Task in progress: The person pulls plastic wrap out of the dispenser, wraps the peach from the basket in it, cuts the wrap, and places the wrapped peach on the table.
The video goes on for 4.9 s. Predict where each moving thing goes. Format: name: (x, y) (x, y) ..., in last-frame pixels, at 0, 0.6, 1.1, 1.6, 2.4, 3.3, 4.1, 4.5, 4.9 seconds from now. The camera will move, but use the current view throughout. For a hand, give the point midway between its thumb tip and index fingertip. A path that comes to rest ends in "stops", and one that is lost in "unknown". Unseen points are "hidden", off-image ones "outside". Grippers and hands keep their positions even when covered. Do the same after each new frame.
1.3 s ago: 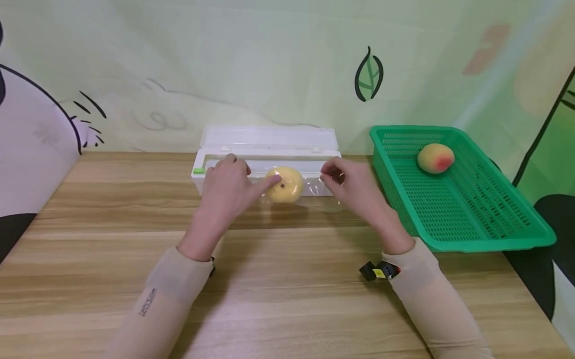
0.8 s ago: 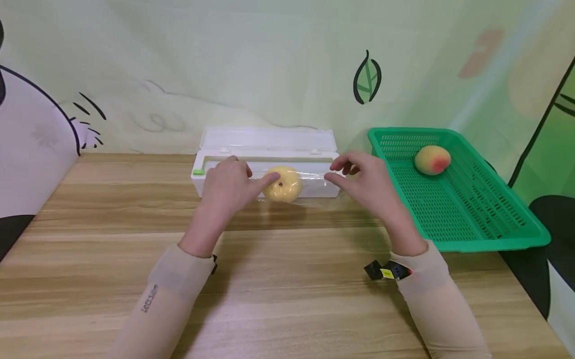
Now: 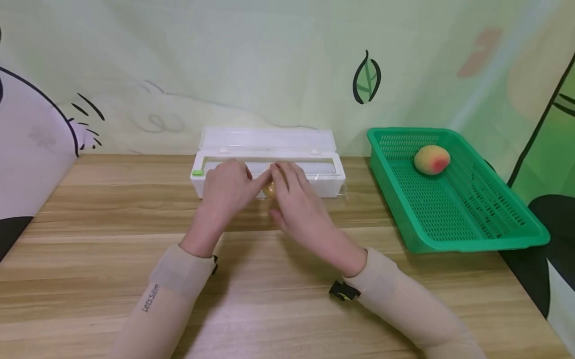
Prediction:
yellow-red peach: (278, 185) (280, 179) (283, 174) (284, 173) (283, 171) (281, 169) (280, 167) (283, 161) (286, 163)
clear plastic wrap sheet: (321, 183) (260, 182) (257, 176) (256, 174) (255, 171) (252, 169) (252, 168) (253, 163) (255, 162)
left hand: (260, 183) (254, 171) (224, 159) (202, 169) (220, 176) stops
right hand: (270, 188) (274, 183) (281, 174) (278, 171) (279, 168) (275, 168) (274, 169) (277, 162) (280, 163)

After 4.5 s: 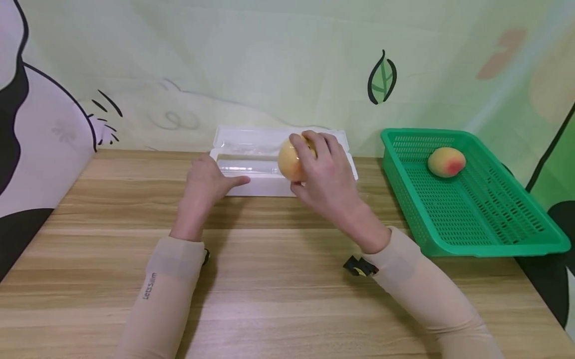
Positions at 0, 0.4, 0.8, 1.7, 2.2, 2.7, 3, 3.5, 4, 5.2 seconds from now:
yellow-red peach: (296, 161) (300, 162) (302, 165) (309, 176) (306, 203) (296, 225) (291, 235) (289, 237) (288, 233) (288, 217)
clear plastic wrap sheet: (267, 162) (268, 160) (269, 161) (272, 171) (271, 196) (271, 212) (272, 215) (276, 217) (273, 216) (268, 208)
right hand: (291, 161) (294, 162) (296, 164) (300, 174) (297, 201) (288, 223) (284, 230) (283, 233) (282, 231) (283, 212)

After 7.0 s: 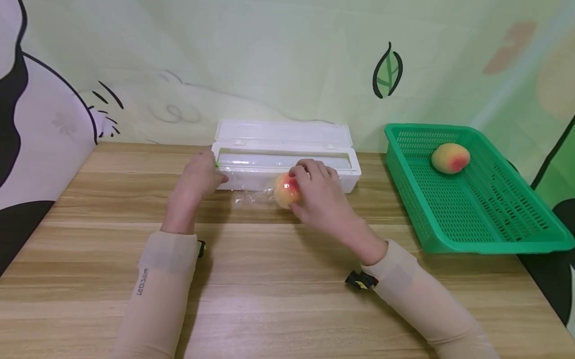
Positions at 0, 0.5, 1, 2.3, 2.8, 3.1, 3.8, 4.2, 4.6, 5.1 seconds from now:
yellow-red peach: (290, 190) (290, 180) (291, 172) (291, 161) (292, 160) (291, 160) (294, 151) (295, 149) (298, 153) (303, 157)
clear plastic wrap sheet: (269, 189) (268, 177) (269, 166) (269, 157) (269, 153) (268, 152) (269, 142) stops
right hand: (289, 189) (287, 184) (286, 179) (288, 164) (289, 159) (288, 159) (290, 151) (291, 150) (294, 154) (297, 157)

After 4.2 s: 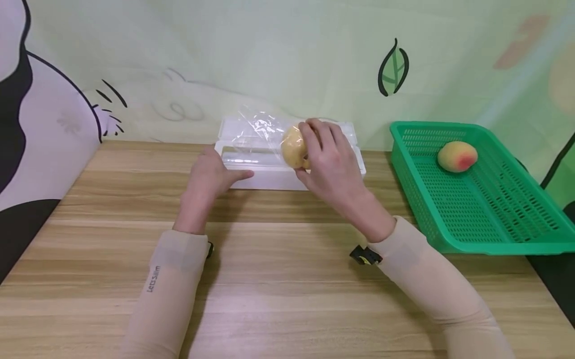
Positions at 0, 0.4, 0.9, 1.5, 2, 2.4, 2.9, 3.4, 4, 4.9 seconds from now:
yellow-red peach: (299, 148) (302, 151) (307, 156) (313, 164) (316, 170) (313, 177) (303, 206) (298, 219) (297, 228) (294, 230)
clear plastic wrap sheet: (273, 139) (275, 141) (276, 142) (279, 148) (280, 155) (278, 163) (277, 194) (276, 202) (283, 207) (285, 208)
left hand: (235, 166) (234, 167) (234, 166) (234, 166) (233, 165) (226, 166) (223, 166) unknown
right hand: (295, 149) (298, 152) (301, 156) (306, 164) (310, 169) (307, 177) (299, 202) (294, 214) (292, 223) (289, 226)

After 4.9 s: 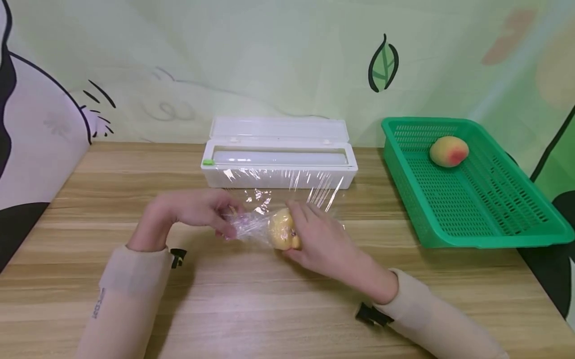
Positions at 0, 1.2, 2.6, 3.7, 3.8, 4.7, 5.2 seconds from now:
yellow-red peach: (287, 228) (292, 240) (293, 229) (294, 214) stops
clear plastic wrap sheet: (278, 206) (287, 212) (305, 210) (292, 193) stops
left hand: (242, 225) (282, 225) (285, 217) (280, 212) (280, 212) (278, 203) (278, 207)
right hand: (283, 224) (304, 219) (341, 214) (294, 215) (294, 213) (291, 204) (291, 207)

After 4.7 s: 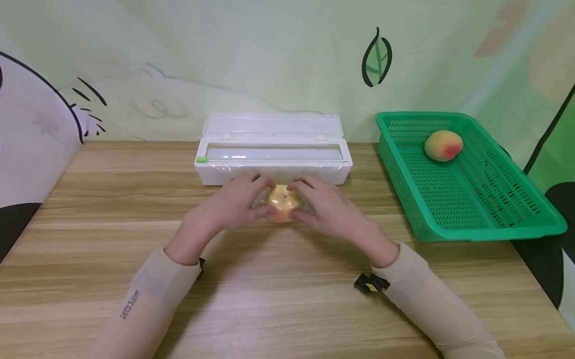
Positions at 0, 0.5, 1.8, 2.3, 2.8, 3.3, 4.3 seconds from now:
yellow-red peach: (284, 203) (283, 208) (279, 225) stops
clear plastic wrap sheet: (284, 183) (284, 185) (265, 209) stops
left hand: (273, 200) (273, 203) (218, 163) (215, 160) (212, 163) stops
right hand: (286, 200) (286, 204) (243, 163) (220, 161) (215, 165) (214, 166) (227, 169)

